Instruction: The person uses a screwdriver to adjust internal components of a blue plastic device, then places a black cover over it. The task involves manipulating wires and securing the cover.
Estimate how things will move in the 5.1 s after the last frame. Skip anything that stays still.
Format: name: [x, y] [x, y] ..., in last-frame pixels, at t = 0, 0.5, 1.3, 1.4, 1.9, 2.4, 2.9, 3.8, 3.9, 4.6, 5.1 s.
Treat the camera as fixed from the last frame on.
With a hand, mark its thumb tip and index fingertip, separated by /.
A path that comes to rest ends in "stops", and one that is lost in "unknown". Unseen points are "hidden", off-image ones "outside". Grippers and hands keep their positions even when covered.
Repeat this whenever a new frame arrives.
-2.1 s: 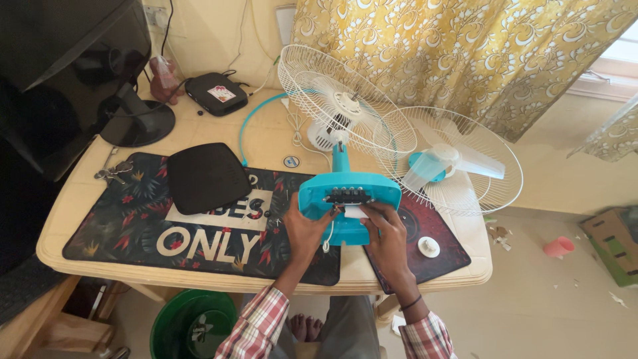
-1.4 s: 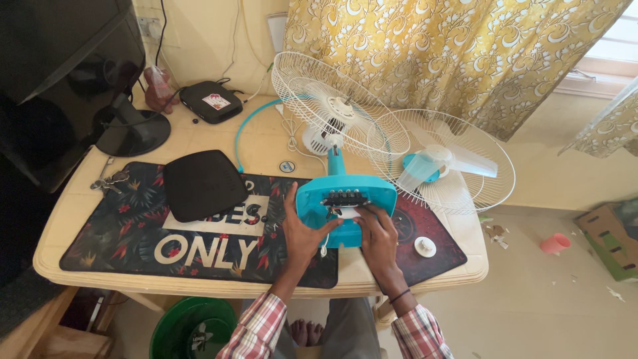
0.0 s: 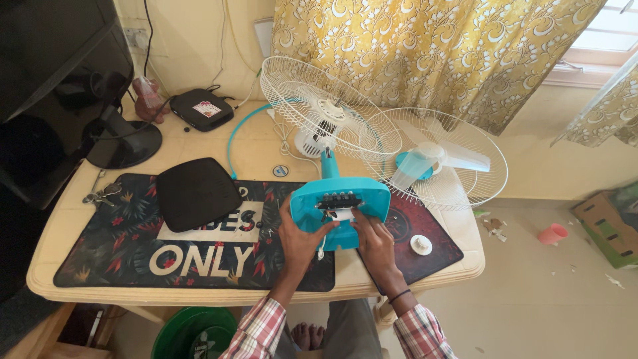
left hand: [338, 222]/[295, 194] [337, 221]/[291, 195] [337, 218]/[341, 208] [337, 216]/[339, 205] [338, 213]/[334, 204] [341, 214]/[338, 203] [341, 214]/[336, 203] [340, 212]/[332, 206] stops
right hand: [355, 226]/[355, 209] [353, 225]/[354, 208] [355, 220]/[357, 202] [354, 219]/[357, 203] [357, 218]/[362, 201] [358, 217]/[361, 204] [358, 217]/[360, 204] [418, 220]/[419, 218] [411, 218]/[413, 213] [402, 218]/[406, 212] [336, 274]/[335, 268]

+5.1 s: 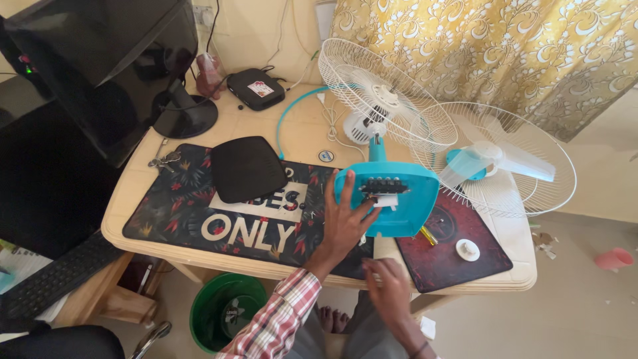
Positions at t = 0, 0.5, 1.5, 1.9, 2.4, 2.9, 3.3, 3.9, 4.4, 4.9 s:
right hand: [368, 270]/[367, 263] [328, 267]/[324, 233] [319, 225]/[314, 215] [316, 225]/[314, 212] [317, 231]/[315, 218] [318, 237]/[317, 222] [315, 240]/[313, 225] [314, 251]/[313, 234] [316, 261]/[314, 245] [335, 269]/[332, 260]

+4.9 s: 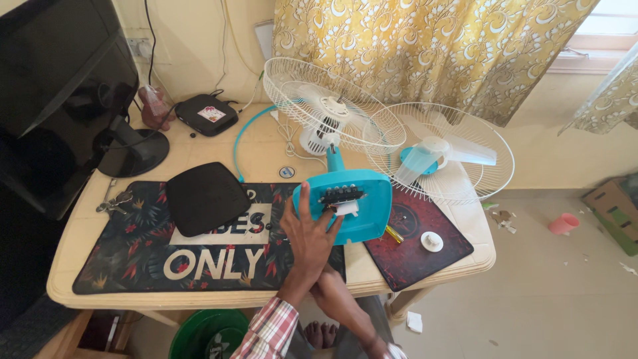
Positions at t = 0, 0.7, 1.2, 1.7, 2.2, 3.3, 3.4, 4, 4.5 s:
small metal screw: hidden hidden [366, 225] [353, 225] [352, 224] [353, 216] stops
right hand: [307, 284]/[302, 276] [377, 237]/[377, 231] [366, 228]/[371, 223] [358, 223]/[360, 220] [358, 222]/[358, 220] [357, 219]/[358, 217] [356, 218]/[358, 217] [359, 216]/[351, 218] [355, 222]/[363, 218]

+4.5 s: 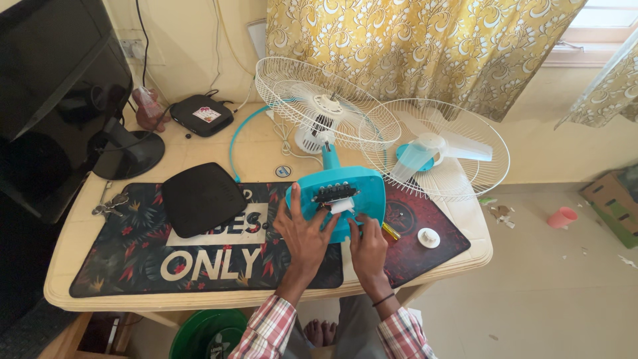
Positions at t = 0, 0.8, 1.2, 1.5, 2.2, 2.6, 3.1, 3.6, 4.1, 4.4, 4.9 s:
yellow-handled screwdriver: [390, 230] [390, 230] [390, 230] [390, 230] [390, 230] [390, 230] [392, 228] [391, 229] [413, 227] [381, 239] [377, 238]
right hand: [351, 221]/[359, 217] [353, 212]/[353, 217] [358, 212]/[349, 216] [356, 218]/[364, 214] [358, 213]/[353, 220] [364, 214]/[350, 220] [397, 236]/[393, 236] [394, 237]/[397, 233] [419, 250]/[421, 237] [390, 257]/[394, 245] [387, 255]/[391, 241]

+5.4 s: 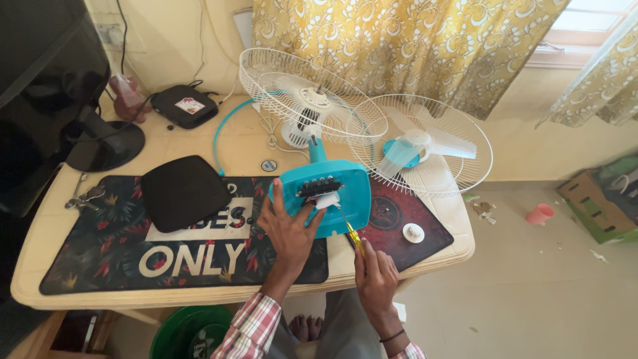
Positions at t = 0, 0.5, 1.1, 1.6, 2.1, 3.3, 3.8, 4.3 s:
left hand: [322, 212]/[311, 204] [320, 211]/[312, 204] [320, 212]/[313, 204] [316, 223]/[313, 216] [316, 213]/[250, 187] [315, 201]/[268, 168] [314, 201]/[274, 170] [315, 200]/[282, 174]
right hand: [359, 251]/[365, 239] [356, 242]/[362, 239] [347, 244]/[352, 243] [354, 244]/[359, 241] [353, 246]/[356, 240] [352, 237]/[356, 245] [348, 237]/[357, 239] [355, 230]/[353, 237]

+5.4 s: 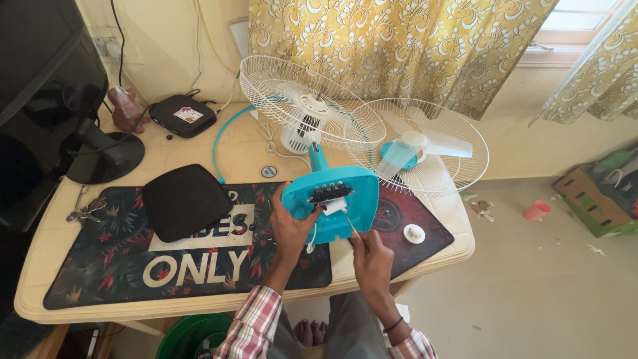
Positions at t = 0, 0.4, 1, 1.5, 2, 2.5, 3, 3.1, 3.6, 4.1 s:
left hand: [322, 207]/[289, 183] [325, 207]/[291, 183] [324, 208]/[289, 182] [324, 207]/[288, 183] [323, 208]/[291, 182] [324, 206]/[313, 192] stops
right hand: [355, 234]/[358, 238] [361, 241]/[363, 239] [363, 246]/[366, 230] [370, 259]/[371, 243] [362, 254]/[367, 236] [361, 252]/[367, 237] [368, 250]/[354, 245] [368, 249]/[359, 248] [362, 252]/[369, 246] [366, 249]/[372, 239]

